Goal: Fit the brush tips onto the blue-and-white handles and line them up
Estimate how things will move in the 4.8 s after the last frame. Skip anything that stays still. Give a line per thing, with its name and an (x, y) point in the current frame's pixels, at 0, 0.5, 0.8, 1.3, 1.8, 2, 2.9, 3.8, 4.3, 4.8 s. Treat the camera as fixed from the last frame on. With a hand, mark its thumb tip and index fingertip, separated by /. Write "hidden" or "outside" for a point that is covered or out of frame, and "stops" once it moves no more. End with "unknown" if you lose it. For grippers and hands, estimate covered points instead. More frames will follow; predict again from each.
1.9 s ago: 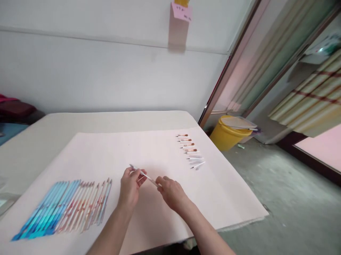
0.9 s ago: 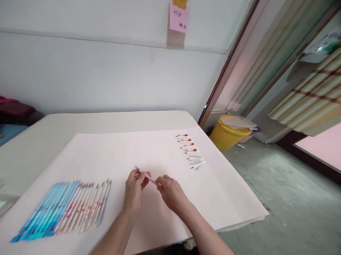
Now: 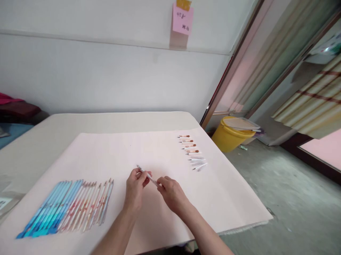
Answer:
pale blue pen tip section with white refill: (141, 170) (142, 170) (141, 170) (141, 170) (139, 171) (139, 171) (151, 177) (155, 185) stops
left hand: (146, 170)/(146, 171) (147, 170)/(140, 162) (145, 170)/(140, 163) (143, 169)/(140, 165) (139, 167)/(135, 165) (135, 166)/(131, 164) (147, 172)/(149, 173) (150, 175)/(153, 178) (149, 174)/(153, 174) (152, 177)/(149, 172)
right hand: (161, 186)/(158, 187) (161, 186)/(158, 186) (161, 186)/(158, 186) (160, 186)/(156, 187) (164, 185)/(161, 187) (166, 186)/(164, 188) (157, 181)/(157, 185) (155, 181)/(154, 187) (154, 178)/(153, 185) (155, 175)/(150, 183)

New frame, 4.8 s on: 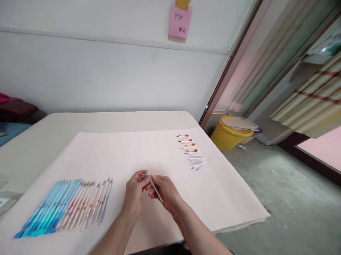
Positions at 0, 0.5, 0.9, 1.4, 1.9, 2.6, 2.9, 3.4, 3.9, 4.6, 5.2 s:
pale blue pen tip section with white refill: (152, 182) (148, 180) (141, 177) (139, 176) (133, 172) (137, 172) stops
blue-and-white pen handle: hidden hidden (164, 181) (160, 184) (155, 187) (150, 184) (150, 182) stops
left hand: (150, 176)/(148, 171) (145, 173)/(142, 169) (138, 170)/(135, 168) (136, 170)/(133, 168) (131, 167)/(126, 165) (138, 169)/(133, 166) (140, 170)/(136, 166) stops
right hand: (153, 174)/(148, 182) (158, 172)/(150, 182) (178, 171)/(177, 172) (164, 182)/(162, 182) (160, 188)/(156, 188) (157, 187)/(154, 187) (157, 187)/(154, 187) (158, 178)/(152, 176) (154, 181)/(151, 187) (153, 182)/(150, 183) (153, 183)/(152, 179)

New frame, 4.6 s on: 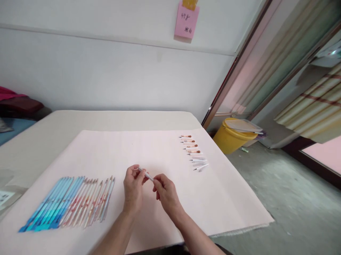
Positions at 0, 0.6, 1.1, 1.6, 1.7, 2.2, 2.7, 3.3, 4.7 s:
blue-and-white pen handle: (152, 179) (153, 180) (154, 181) (152, 180) (152, 180) (151, 180) (153, 186) (148, 181) hidden
right hand: (156, 182)/(153, 183) (156, 183)/(155, 179) (154, 184)/(155, 178) (157, 183)/(153, 179) (154, 184)/(153, 180) (154, 185)/(156, 189) (154, 181)/(151, 190) (152, 192)/(150, 189) (207, 171)/(201, 168)

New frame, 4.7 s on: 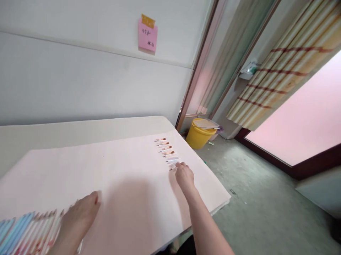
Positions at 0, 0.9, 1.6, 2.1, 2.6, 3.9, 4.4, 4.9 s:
pale blue pen tip section: hidden hidden (136, 192) (123, 188) (121, 187) (123, 187) (121, 187) (120, 187)
thin white refill with dark tip: (173, 169) (172, 171) (137, 186) (134, 184) (132, 189) (132, 189) stops
right hand: (180, 170)/(175, 168) (180, 171)/(177, 171) (144, 189)/(143, 188) (144, 187)/(138, 185) (141, 190)/(133, 191) (171, 167)/(168, 163) (177, 166)/(175, 165) (175, 167)/(175, 166)

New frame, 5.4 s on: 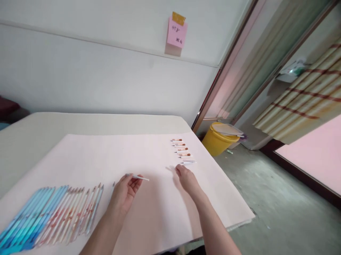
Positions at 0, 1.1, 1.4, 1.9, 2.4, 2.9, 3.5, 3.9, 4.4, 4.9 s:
blue-and-white pen handle: (172, 168) (151, 183) (145, 181) (143, 183) (142, 185) (143, 183) (144, 183) (143, 184) (144, 184) (142, 187)
left hand: (135, 175)/(132, 175) (138, 172)/(139, 173) (136, 172)/(137, 173) (135, 172)/(133, 167) (135, 172)/(131, 167) (135, 172)/(130, 165) (134, 172)/(132, 168) (130, 170)/(130, 169) stops
right hand: (179, 171)/(176, 173) (156, 183)/(151, 181) (153, 186)/(149, 187) (150, 187)/(147, 191) (150, 188)/(147, 193) (150, 188)/(147, 193) (149, 189)/(147, 186) (150, 187)/(148, 191) (149, 187)/(148, 193) (146, 189)/(144, 196)

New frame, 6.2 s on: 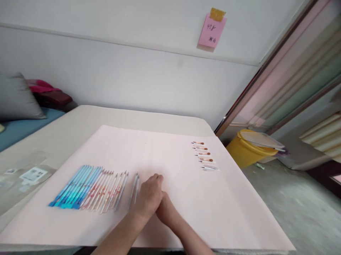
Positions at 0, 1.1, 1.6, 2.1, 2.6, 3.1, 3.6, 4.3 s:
pale blue pen tip section: hidden hidden hidden (171, 179) (165, 176) (165, 174) (165, 173) (167, 176)
small translucent pen fitting: hidden hidden hidden (227, 202) (223, 202) (185, 185) (173, 177) hidden
left hand: (158, 183)/(165, 182) (144, 185)/(146, 182) (165, 187)/(164, 191) (173, 179)/(174, 179) (163, 172)/(165, 172) (165, 172)/(165, 171) (166, 170)/(166, 170) (166, 173)/(167, 173)
right hand: (148, 196)/(144, 197) (213, 173)/(210, 166) (217, 177)/(213, 175) (173, 182)/(170, 180) (232, 216)/(225, 213) (189, 189)/(185, 189) (176, 179)/(174, 181) (173, 182)/(173, 181)

